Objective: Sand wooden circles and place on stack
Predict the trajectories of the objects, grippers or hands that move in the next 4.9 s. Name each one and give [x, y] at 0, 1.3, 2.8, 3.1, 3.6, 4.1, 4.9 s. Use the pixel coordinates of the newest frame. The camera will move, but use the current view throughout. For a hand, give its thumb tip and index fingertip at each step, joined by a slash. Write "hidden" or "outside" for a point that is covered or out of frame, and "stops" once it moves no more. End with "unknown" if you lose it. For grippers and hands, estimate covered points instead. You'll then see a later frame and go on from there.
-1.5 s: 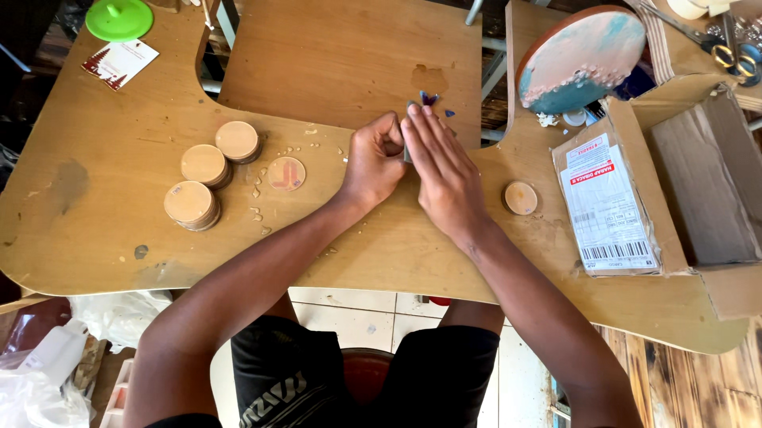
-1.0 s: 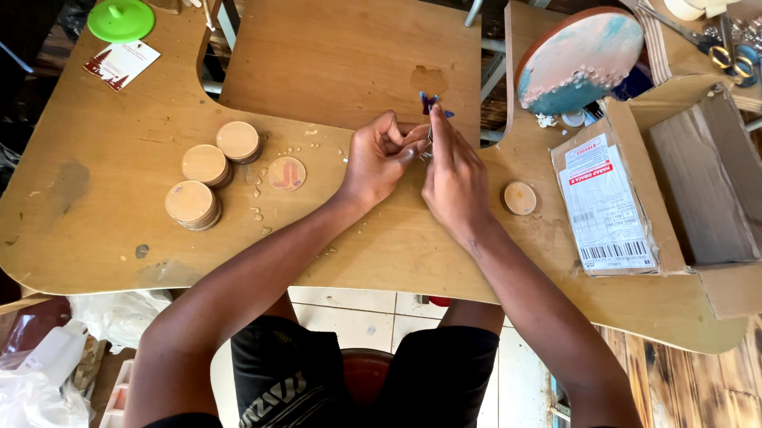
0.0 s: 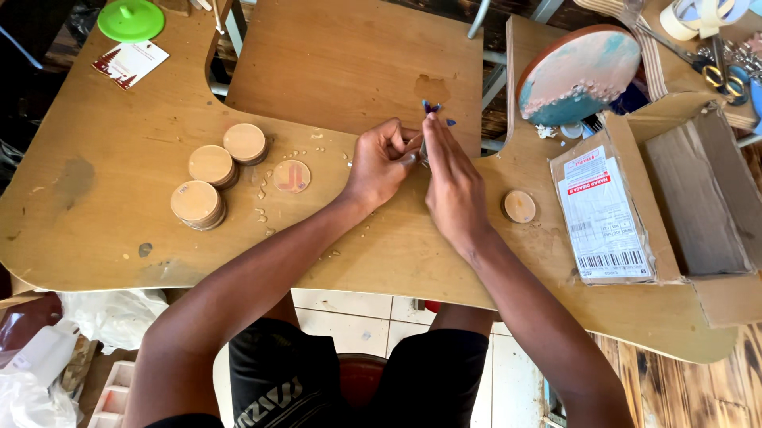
small dark sandpaper piece: [424, 149] [433, 142] [435, 140] [427, 147] [425, 146] [427, 144] [457, 137]
left hand: [424, 151]/[405, 151] [428, 151]/[411, 151] [427, 148]/[414, 154] [420, 151]/[410, 155] [422, 151]/[411, 156] [424, 151]/[411, 154] [432, 147]/[422, 137]
right hand: [438, 157]/[424, 121] [442, 158]/[418, 114] [445, 165]/[434, 118] [444, 160]/[426, 118] [449, 160]/[427, 117] [449, 162]/[427, 118] [454, 145]/[452, 110]

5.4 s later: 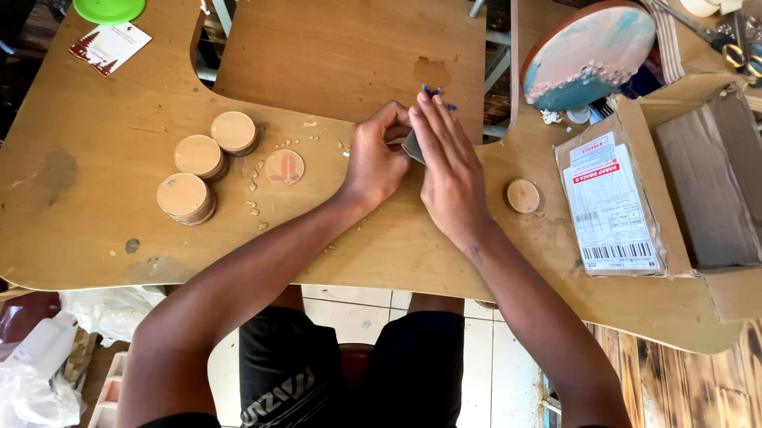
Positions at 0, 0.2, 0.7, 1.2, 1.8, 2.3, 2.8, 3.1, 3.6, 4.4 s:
round wooden disc: [396, 140] [414, 136] [421, 134] [418, 136] [423, 136] [423, 133] [425, 132] [418, 140] [420, 139] [430, 133]
small dark sandpaper piece: [413, 146] [427, 130] [433, 125] [432, 129] [450, 123] [435, 125] [439, 123] [427, 134] [431, 135] [463, 124]
left hand: [424, 136]/[416, 129] [423, 139]/[417, 132] [429, 142]/[422, 133] [429, 141]/[419, 134] [429, 141]/[418, 137] [430, 140]/[414, 143] [431, 139]/[413, 145] [418, 143]/[405, 149] [423, 143]/[410, 146] [434, 134]/[423, 132]
right hand: [430, 145]/[410, 109] [447, 149]/[434, 98] [449, 153]/[432, 101] [446, 150]/[427, 109] [456, 150]/[443, 99] [453, 137]/[431, 102] [453, 141]/[435, 107] [448, 144]/[423, 112] [447, 140]/[427, 110] [464, 149]/[453, 98]

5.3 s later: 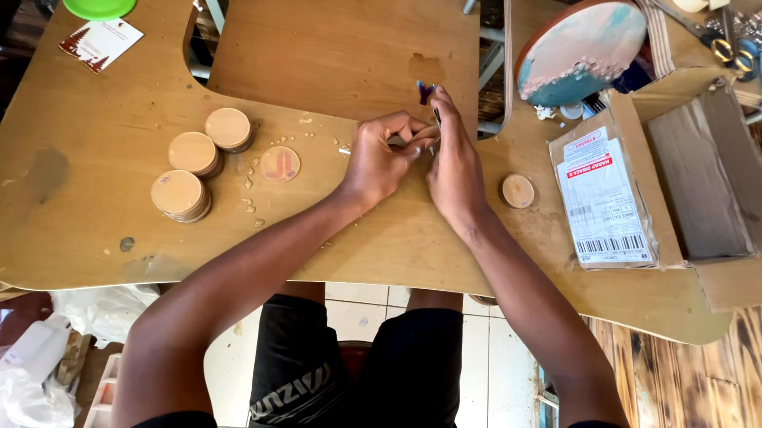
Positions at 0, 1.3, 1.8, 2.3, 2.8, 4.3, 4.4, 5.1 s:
round wooden disc: [424, 133] [416, 136] [425, 135] [412, 140] [412, 137] [420, 131] [417, 134] [409, 142]
small dark sandpaper piece: [437, 119] [426, 129] [446, 118] [425, 135] [426, 132] [447, 116] [431, 133] [423, 131]
left hand: [435, 140]/[418, 146] [418, 144]/[405, 138] [431, 137]/[414, 116] [420, 142]/[405, 144] [418, 134]/[403, 141] [432, 132]/[422, 134] [422, 137]/[420, 136] [419, 141]/[412, 148]
right hand: [446, 148]/[431, 102] [441, 151]/[422, 110] [449, 155]/[444, 100] [436, 141]/[419, 108] [441, 137]/[424, 106] [461, 155]/[452, 93] [453, 155]/[432, 100] [451, 144]/[432, 98]

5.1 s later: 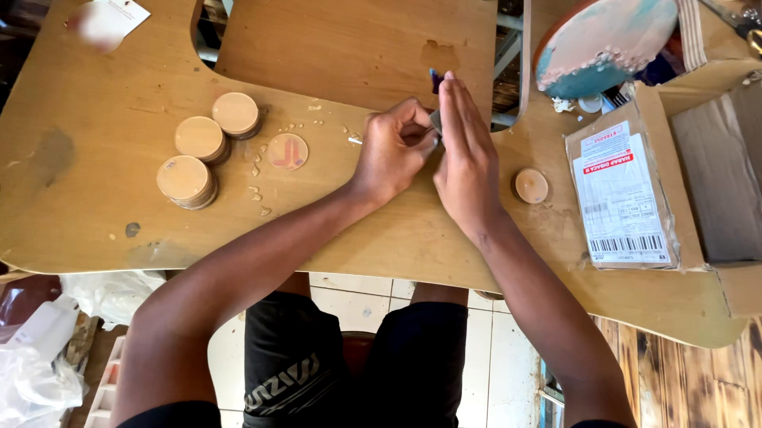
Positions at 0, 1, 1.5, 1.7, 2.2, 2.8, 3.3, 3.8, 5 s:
round wooden disc: [420, 133] [430, 126] [432, 124] [430, 126] [436, 121] [447, 122] [443, 115] [436, 122] [425, 120]
small dark sandpaper piece: [436, 121] [443, 118] [448, 113] [443, 113] [449, 109] [460, 102] [466, 105] [456, 110] [445, 114]
left hand: [431, 132]/[424, 140] [434, 133]/[410, 138] [435, 129]/[407, 137] [439, 128]/[408, 138] [441, 125]/[406, 137] [447, 128]/[415, 141] [448, 117]/[445, 119] [444, 127]/[433, 139] [442, 120]/[424, 134]
right hand: [464, 136]/[446, 87] [465, 143]/[454, 86] [466, 139]/[458, 83] [467, 144]/[455, 81] [463, 148]/[463, 82] [474, 140]/[477, 79] [478, 147]/[478, 78] [470, 143]/[470, 83] [468, 140]/[455, 83]

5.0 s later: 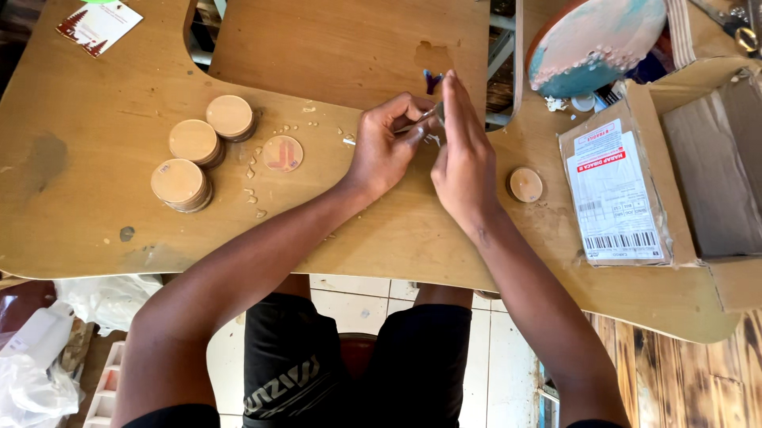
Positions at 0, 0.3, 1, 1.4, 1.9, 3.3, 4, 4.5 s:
round wooden disc: [419, 120] [427, 110] [433, 122] [429, 115] [433, 115] [435, 121] [430, 120] [418, 128]
small dark sandpaper piece: [439, 114] [457, 104] [449, 108] [445, 106] [448, 104] [451, 104] [449, 104] [425, 126]
left hand: [436, 120]/[419, 134] [426, 113]/[425, 100] [439, 129]/[424, 133] [434, 124]/[407, 135] [437, 117]/[423, 129] [438, 125]/[428, 133] [437, 125]/[423, 134] [429, 128]/[414, 133]
right hand: [462, 139]/[448, 83] [468, 141]/[466, 81] [464, 145]/[456, 81] [455, 145]/[452, 83] [455, 142]/[450, 86] [452, 147]/[458, 84] [449, 152]/[456, 82] [448, 147]/[429, 87]

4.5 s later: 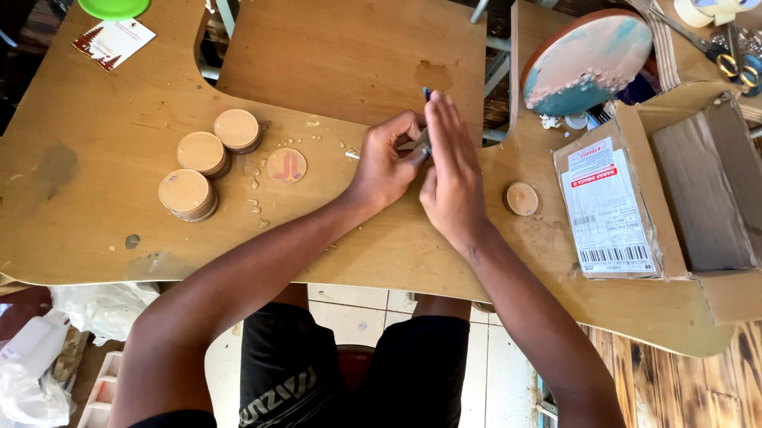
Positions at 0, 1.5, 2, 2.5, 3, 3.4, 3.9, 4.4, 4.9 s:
round wooden disc: [418, 143] [419, 138] [424, 124] [418, 137] [414, 147] [418, 149] [415, 114] [302, 154] hidden
small dark sandpaper piece: [425, 140] [433, 127] [463, 111] stops
left hand: [428, 142]/[414, 147] [438, 140]/[424, 141] [431, 124]/[419, 103] [437, 131]/[428, 122] [423, 164]/[427, 141] [421, 173]/[428, 142] [429, 134]/[435, 105] [298, 179]/[308, 134] [293, 178]/[295, 160]
right hand: [447, 161]/[429, 104] [450, 151]/[441, 93] [466, 152]/[471, 90] [473, 149]/[475, 88] [474, 149]/[474, 91] [473, 150]/[474, 92] [470, 147]/[470, 92] stops

